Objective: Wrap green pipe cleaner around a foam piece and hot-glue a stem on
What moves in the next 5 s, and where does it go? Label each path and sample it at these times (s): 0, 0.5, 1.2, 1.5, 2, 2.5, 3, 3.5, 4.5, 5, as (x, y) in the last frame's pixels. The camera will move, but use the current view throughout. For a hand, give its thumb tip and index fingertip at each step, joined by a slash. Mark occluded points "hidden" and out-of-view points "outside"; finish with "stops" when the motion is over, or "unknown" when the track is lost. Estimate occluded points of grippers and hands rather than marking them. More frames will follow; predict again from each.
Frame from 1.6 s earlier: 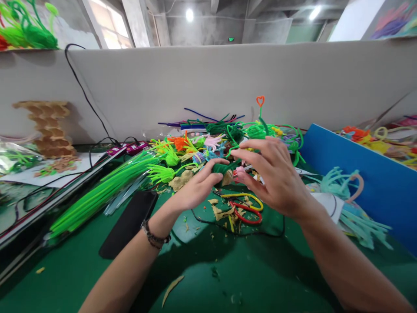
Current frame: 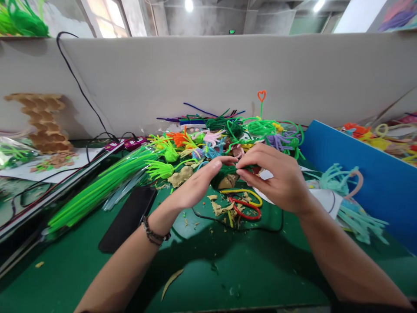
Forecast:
tan foam piece wrapped in dark green pipe cleaner: (225, 177) (228, 177) (225, 173) (228, 173) (226, 173) (226, 173) (224, 176) (225, 181) (229, 189) (229, 185)
left hand: (224, 162)/(239, 163) (229, 175)/(238, 166) (227, 178)/(239, 160) (224, 177)/(242, 161) (226, 180)/(240, 162) (225, 179)/(238, 164) (221, 177)/(236, 170) (221, 175)/(233, 174) (229, 178)/(238, 170) (226, 180)/(235, 182)

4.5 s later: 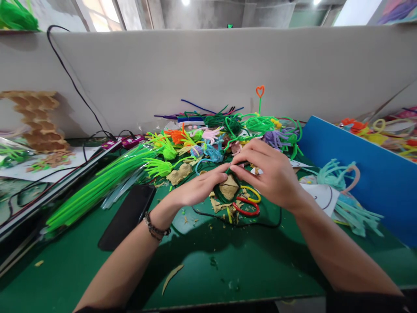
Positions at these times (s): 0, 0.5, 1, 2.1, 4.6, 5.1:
tan foam piece wrapped in dark green pipe cleaner: (227, 185) (227, 181) (223, 178) (206, 157) (208, 155) (206, 153)
pink hot glue gun: hidden hidden (241, 169) (264, 132) (271, 135) (272, 136)
left hand: (227, 174)/(236, 166) (224, 176)/(233, 178) (221, 171)/(233, 165) (200, 152)/(207, 144) (201, 156)/(205, 141) (199, 152)/(206, 140)
right hand: (233, 166)/(233, 168) (235, 166)/(235, 168) (244, 155)/(241, 153) (251, 147)/(255, 147) (268, 150)/(278, 153) (268, 151)/(278, 155)

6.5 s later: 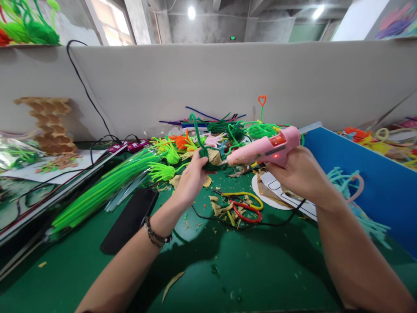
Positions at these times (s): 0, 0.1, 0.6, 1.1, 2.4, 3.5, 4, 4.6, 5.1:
tan foam piece wrapped in dark green pipe cleaner: (211, 158) (211, 158) (213, 159) (214, 159) (215, 161) (202, 154) (212, 163) (226, 175) (228, 177)
pink hot glue gun: (269, 148) (269, 148) (272, 147) (273, 146) (273, 147) (240, 166) (238, 173) (244, 174) (244, 174)
left hand: (205, 158)/(209, 146) (206, 158)/(209, 146) (210, 156)/(215, 150) (212, 156)/(217, 149) (213, 158)/(218, 151) (198, 151)/(205, 143) unknown
right hand: (269, 162)/(270, 167) (268, 162)/(269, 165) (271, 161)/(273, 166) (270, 160)/(275, 165) (270, 161)/(278, 165) (240, 174)/(241, 177) (240, 183)/(235, 177) (257, 167)/(251, 162) (245, 173)/(243, 171)

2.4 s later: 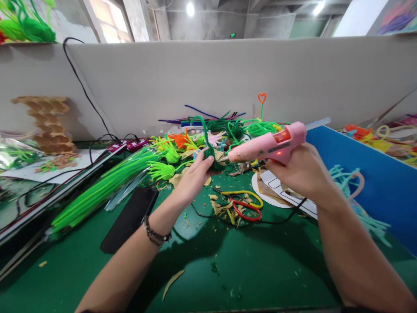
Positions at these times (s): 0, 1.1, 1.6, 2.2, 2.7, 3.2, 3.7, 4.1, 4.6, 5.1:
tan foam piece wrapped in dark green pipe cleaner: (214, 159) (201, 152) (212, 162) (226, 174) (228, 176) (229, 176) (233, 177) (234, 182) (235, 180) (236, 190)
pink hot glue gun: (273, 145) (240, 164) (238, 171) (244, 172) stops
left hand: (213, 156)/(218, 149) (197, 149)/(205, 142) unknown
right hand: (271, 159)/(278, 163) (240, 172)/(241, 176) (240, 182)/(235, 175) (257, 166)/(251, 160) (245, 171)/(243, 169) (244, 174)/(254, 179) (250, 172)/(255, 179) (248, 180)/(258, 189) (254, 174)/(251, 174) (246, 173)/(244, 173)

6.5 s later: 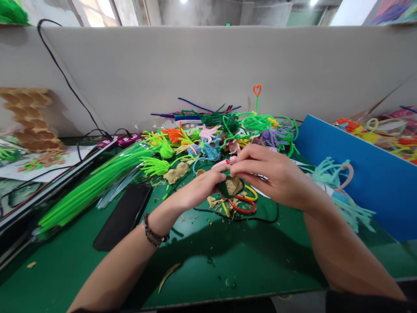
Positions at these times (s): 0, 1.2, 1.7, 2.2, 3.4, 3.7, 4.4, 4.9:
left hand: (227, 177)/(243, 172) (225, 187)/(243, 172) (223, 187)/(242, 171) (224, 185)/(241, 168) (224, 182)/(239, 167) (229, 185)/(242, 170) (225, 178)/(236, 166) (226, 180)/(241, 166)

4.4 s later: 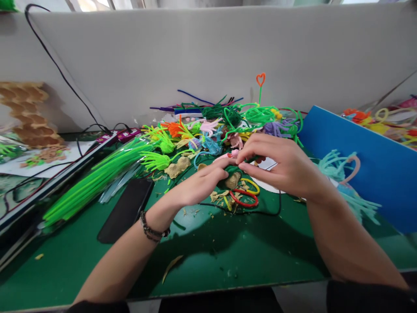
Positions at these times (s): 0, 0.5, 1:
right hand: (240, 165)/(237, 167) (235, 167)/(236, 169) (276, 130)/(278, 136)

